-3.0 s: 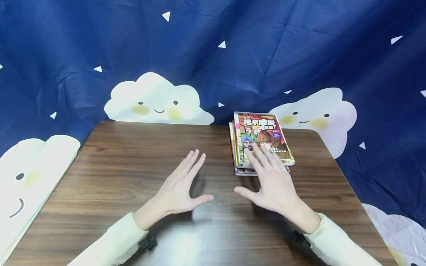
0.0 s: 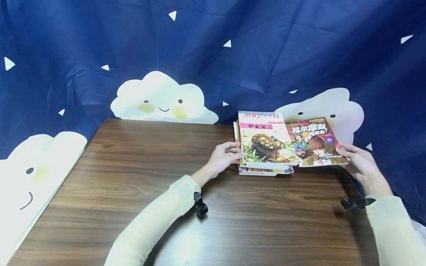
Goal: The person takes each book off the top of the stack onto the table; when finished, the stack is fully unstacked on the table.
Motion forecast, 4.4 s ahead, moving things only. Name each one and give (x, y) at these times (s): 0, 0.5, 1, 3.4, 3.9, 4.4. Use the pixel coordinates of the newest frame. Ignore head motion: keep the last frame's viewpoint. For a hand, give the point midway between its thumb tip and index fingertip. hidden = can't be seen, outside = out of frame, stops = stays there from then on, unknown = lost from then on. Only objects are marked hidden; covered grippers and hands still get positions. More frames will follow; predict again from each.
red Sherlock Holmes comic book: (314, 141) hidden hidden (309, 151) stops
white and pink Aesop's Fables book with lion: (266, 137) (266, 137) (266, 137) hidden (345, 218) (339, 214)

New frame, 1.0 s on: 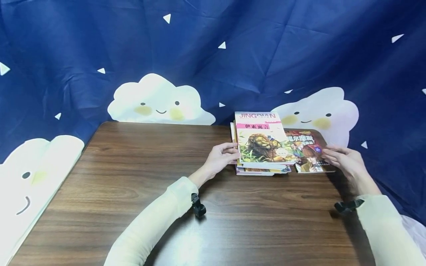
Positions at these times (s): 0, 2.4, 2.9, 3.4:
white and pink Aesop's Fables book with lion: (263, 137) hidden (342, 216) (335, 212)

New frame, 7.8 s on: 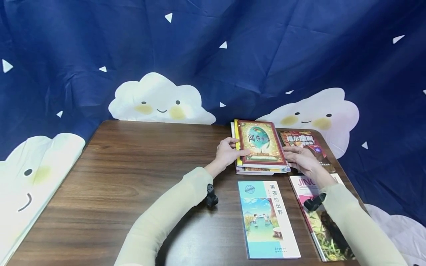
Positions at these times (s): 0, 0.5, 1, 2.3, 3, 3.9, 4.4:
dark red and gold book with green oval: (260, 142) (257, 143) (247, 148) (212, 147) stops
yellow Di Zi Gui book: hidden hidden (261, 143) (261, 143) (261, 143) (253, 146) (241, 150)
left hand: (249, 146) (245, 147) (235, 151) (202, 149) (232, 146) (239, 147) (230, 151)

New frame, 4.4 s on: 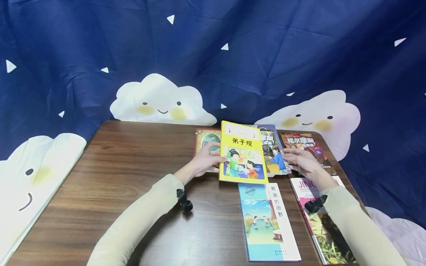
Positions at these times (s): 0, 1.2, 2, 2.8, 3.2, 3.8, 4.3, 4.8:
yellow Di Zi Gui book: (242, 151) (206, 199) (212, 211) stops
green Sherlock Holmes comic book: (272, 150) (272, 150) (272, 150) (272, 150) (262, 151) (262, 150) (253, 153) (227, 147)
left hand: (230, 152) (192, 201) (195, 194) (239, 150) (246, 149) (247, 151) (240, 153) (215, 144)

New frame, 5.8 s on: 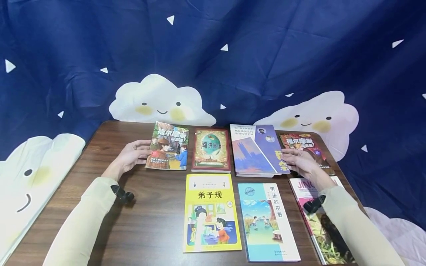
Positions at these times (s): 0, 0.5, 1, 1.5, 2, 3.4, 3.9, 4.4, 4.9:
purple and white book with tower painting: (258, 149) (258, 149) (258, 149) (261, 149) (244, 150) (128, 139) (117, 145) (122, 146) (124, 147)
left hand: (157, 147) (166, 143) (229, 153) (241, 158) (225, 154) (101, 150) (92, 152) (104, 153) (107, 148)

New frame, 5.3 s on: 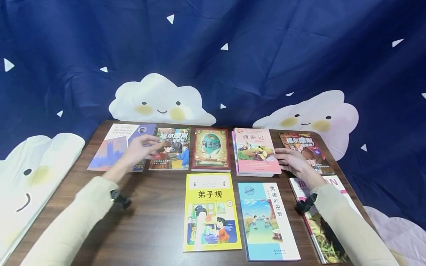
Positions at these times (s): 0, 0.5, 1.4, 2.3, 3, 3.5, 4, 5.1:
pink Journey to the West book: (257, 150) (257, 150) (257, 150) (254, 145) (210, 142) (169, 174) hidden (157, 208)
left hand: (166, 142) (224, 147) (245, 154) (240, 148) (192, 149) (150, 182) unknown

